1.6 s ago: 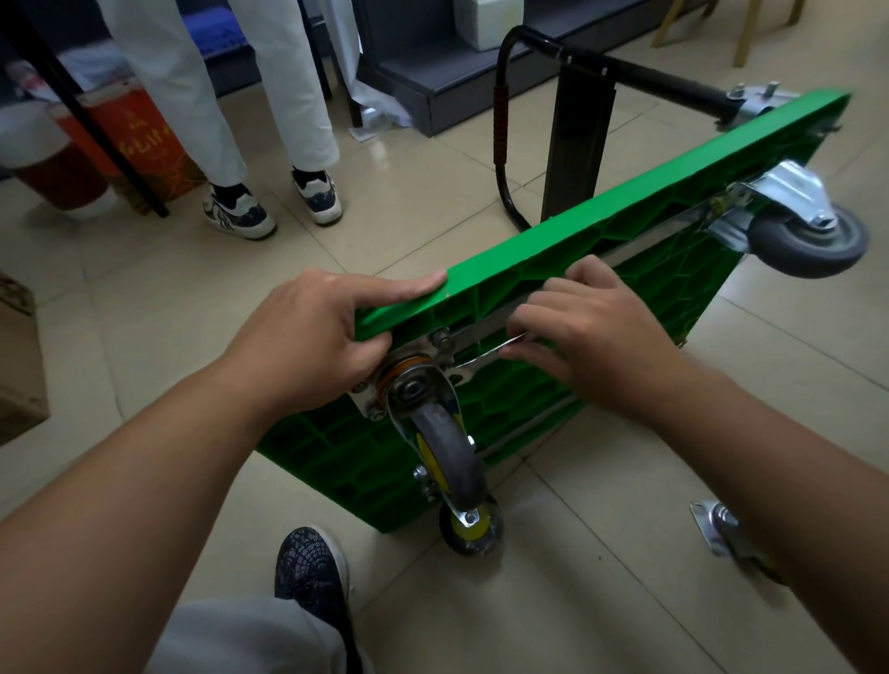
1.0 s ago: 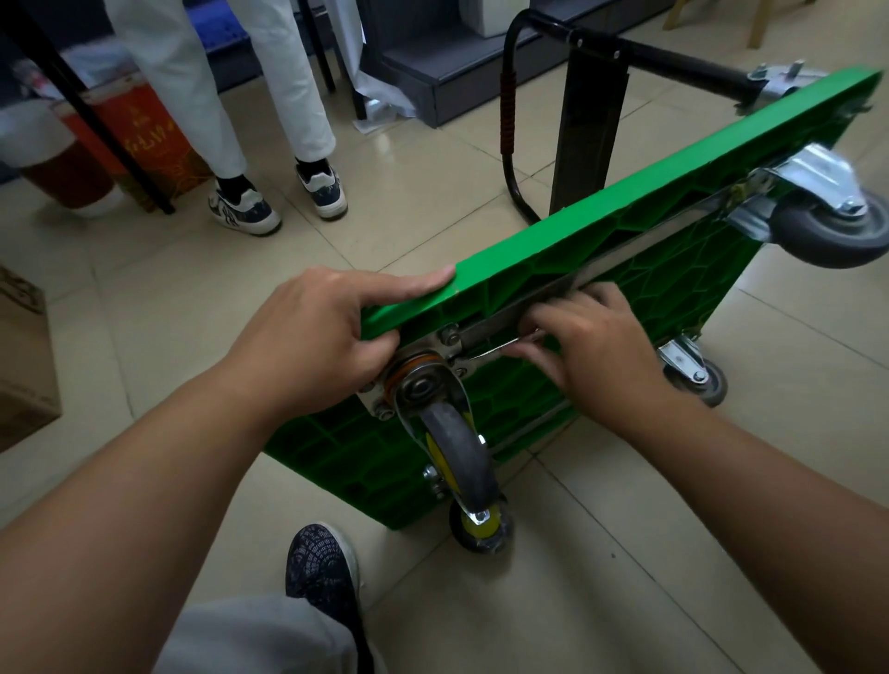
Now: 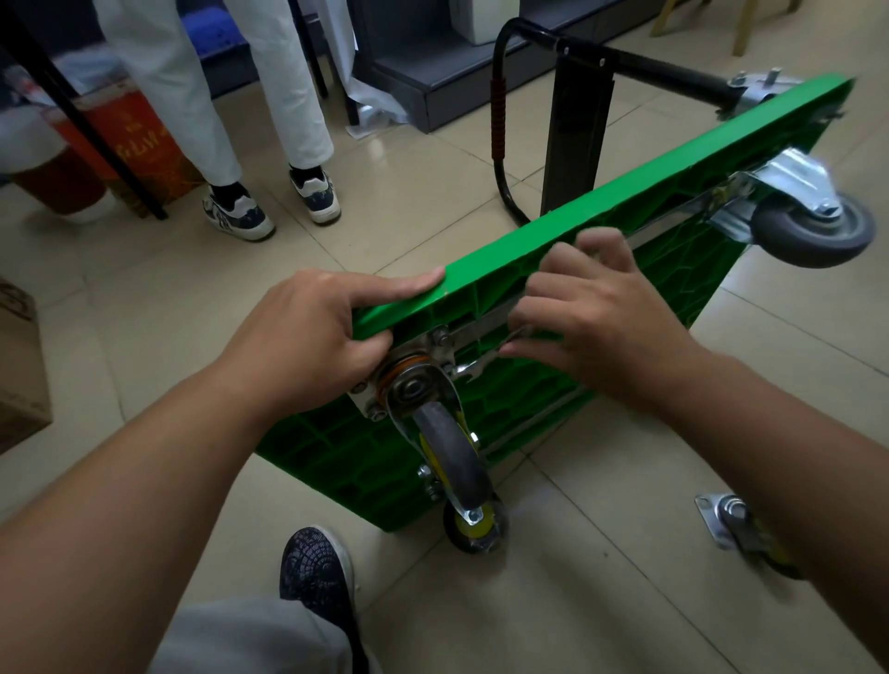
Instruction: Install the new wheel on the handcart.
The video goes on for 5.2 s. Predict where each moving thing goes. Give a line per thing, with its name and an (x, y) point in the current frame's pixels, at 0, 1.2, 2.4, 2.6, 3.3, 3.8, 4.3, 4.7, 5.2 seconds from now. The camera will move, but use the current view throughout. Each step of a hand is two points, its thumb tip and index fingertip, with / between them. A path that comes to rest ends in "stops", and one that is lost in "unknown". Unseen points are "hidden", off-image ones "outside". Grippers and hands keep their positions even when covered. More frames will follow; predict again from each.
silver open-end wrench: (508, 343) (546, 369) (500, 445) (538, 382) (512, 338) (502, 352) (510, 440) (515, 360) (507, 350)
right hand: (504, 337)/(524, 315) (539, 376)/(554, 371) (492, 438)/(497, 450) (532, 389)/(544, 389) (502, 344)/(516, 336) (490, 359)/(516, 351) (490, 432)/(513, 459) (515, 364)/(517, 350) (503, 351)/(518, 345)

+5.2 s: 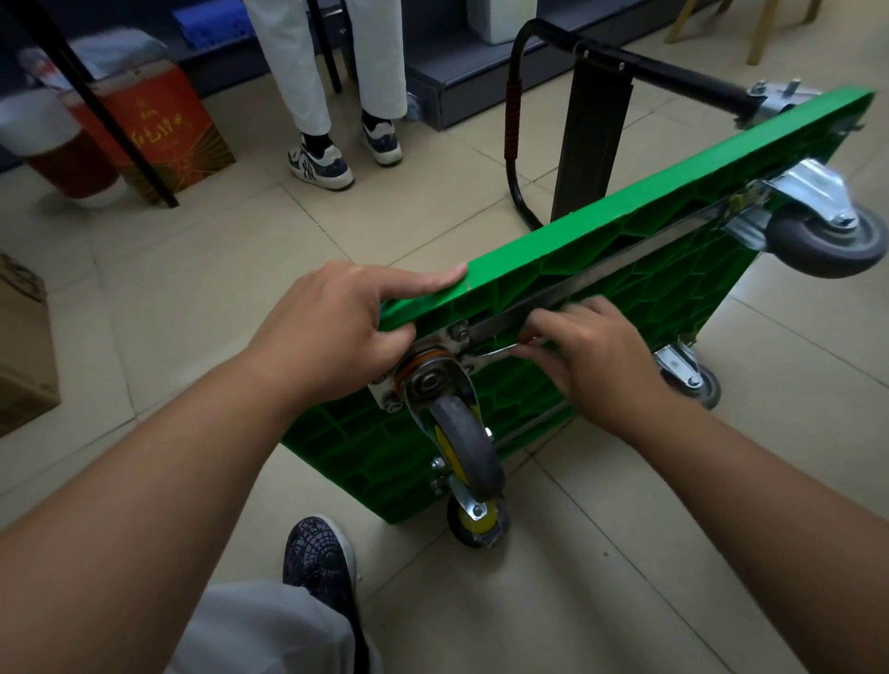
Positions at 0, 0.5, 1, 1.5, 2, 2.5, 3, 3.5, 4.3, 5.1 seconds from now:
silver open-end wrench: (522, 347) (492, 424) (528, 332) (527, 337) (506, 396) (530, 444) (526, 322) (529, 331) (462, 593) (521, 348)
left hand: (406, 317)/(458, 257) (412, 317)/(467, 254) (417, 318)/(475, 252) (413, 318)/(473, 259) (412, 317)/(467, 255) (414, 318)/(476, 255) (414, 317)/(471, 255) (461, 310)/(477, 260) stops
right hand: (518, 348)/(533, 343) (490, 417)/(494, 436) (525, 331)/(553, 323) (522, 337)/(541, 324) (496, 387)/(512, 419) (512, 436)/(535, 463) (513, 332)/(541, 301) (517, 341)/(550, 314) (470, 591)/(478, 596) (519, 340)/(538, 331)

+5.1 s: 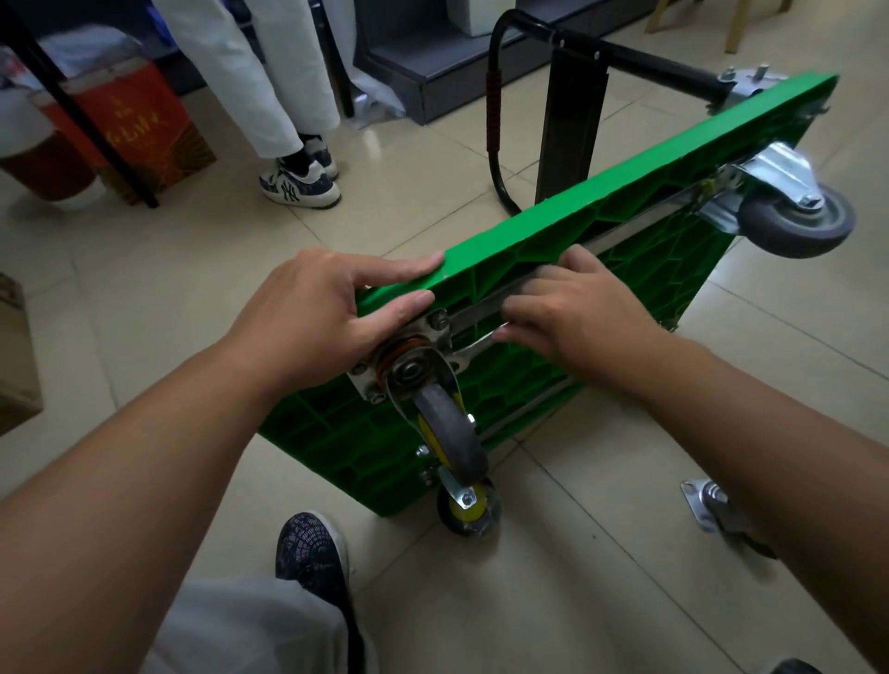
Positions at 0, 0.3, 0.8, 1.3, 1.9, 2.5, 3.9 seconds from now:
silver open-end wrench: (500, 335) (498, 329) (500, 331) (493, 364) (493, 366) (508, 279) (465, 272)
left hand: (437, 294)/(452, 251) (435, 302)/(451, 250) (434, 302)/(452, 250) (435, 302)/(457, 247) (435, 297)/(451, 250) (416, 305)/(438, 249) (398, 309)/(424, 266)
right hand: (497, 326)/(516, 318) (496, 321)/(515, 312) (494, 329)/(514, 329) (489, 360)/(502, 381) (491, 359)/(502, 382) (504, 266)/(560, 243) (447, 258)/(495, 226)

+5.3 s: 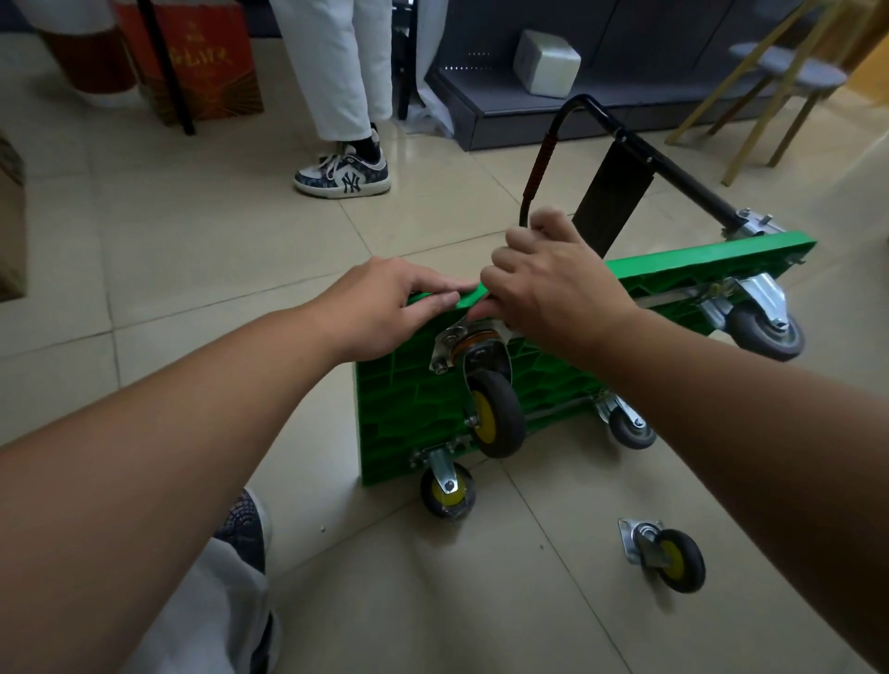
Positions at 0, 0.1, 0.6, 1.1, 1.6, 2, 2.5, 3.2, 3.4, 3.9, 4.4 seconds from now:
silver open-end wrench: (486, 308) (487, 308) (491, 301) (459, 303) (453, 313) (447, 308) (472, 304) (499, 304) (505, 304) (504, 314) (522, 304)
left hand: (456, 296)/(476, 279) (455, 293)/(474, 277) (457, 297)/(477, 278) (445, 299)/(461, 295) (424, 294)/(459, 296) (428, 298)/(452, 307) (433, 317)/(469, 279) (463, 313)/(474, 277) stops
right hand: (469, 301)/(514, 282) (472, 297)/(515, 282) (477, 295)/(526, 277) (478, 272)/(507, 265) (466, 274)/(495, 270) (457, 275)/(489, 270) (476, 287)/(514, 277) (480, 307)/(541, 284) (479, 309)/(547, 288) (485, 308)/(542, 303) (507, 305)/(563, 310)

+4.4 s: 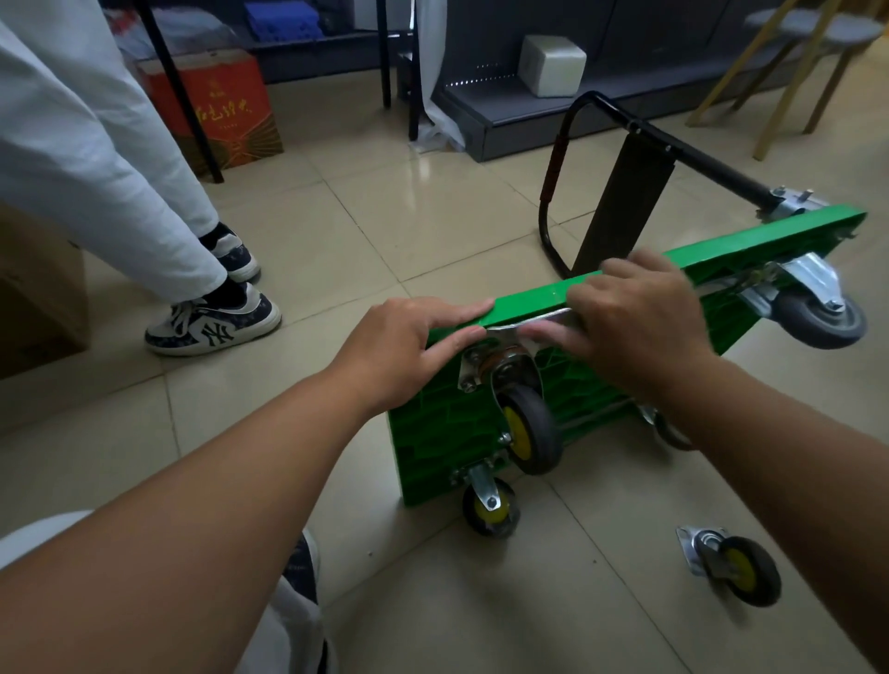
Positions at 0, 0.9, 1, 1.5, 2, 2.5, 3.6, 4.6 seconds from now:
silver open-end wrench: (545, 318) (523, 425) (526, 419) (525, 420) (524, 416) (531, 416) (532, 418) (517, 408)
left hand: (478, 330)/(487, 295) (554, 314)/(564, 281) (554, 315)/(563, 282) (552, 313)/(560, 282) (553, 312)/(560, 278) stops
right hand: (529, 321)/(588, 320) (518, 417)/(507, 474) (523, 411)/(511, 468) (518, 408)/(502, 450) (518, 400)/(497, 443) (528, 389)/(506, 423) (535, 407)/(506, 433) (520, 392)/(479, 432)

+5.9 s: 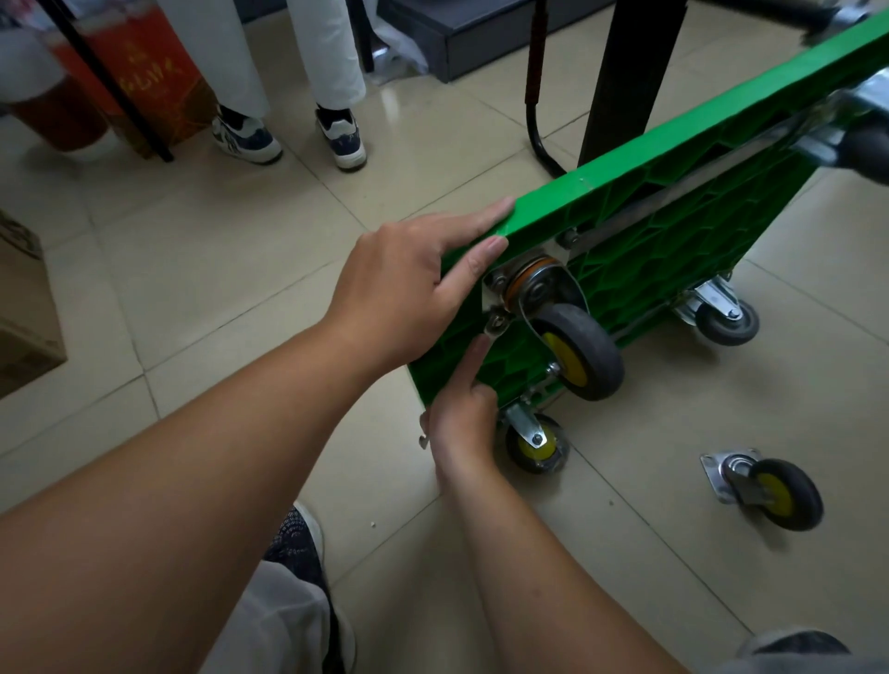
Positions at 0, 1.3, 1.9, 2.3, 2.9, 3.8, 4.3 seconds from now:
silver open-end wrench: (465, 372) (508, 364) (491, 364) (488, 360) (480, 355) (528, 504) (523, 496)
right hand: (476, 329)/(428, 393) (495, 348)/(487, 394) (477, 336)/(460, 391) (477, 339)/(448, 393) (472, 332)/(431, 390) (533, 542)/(529, 526) (517, 516)/(531, 515)

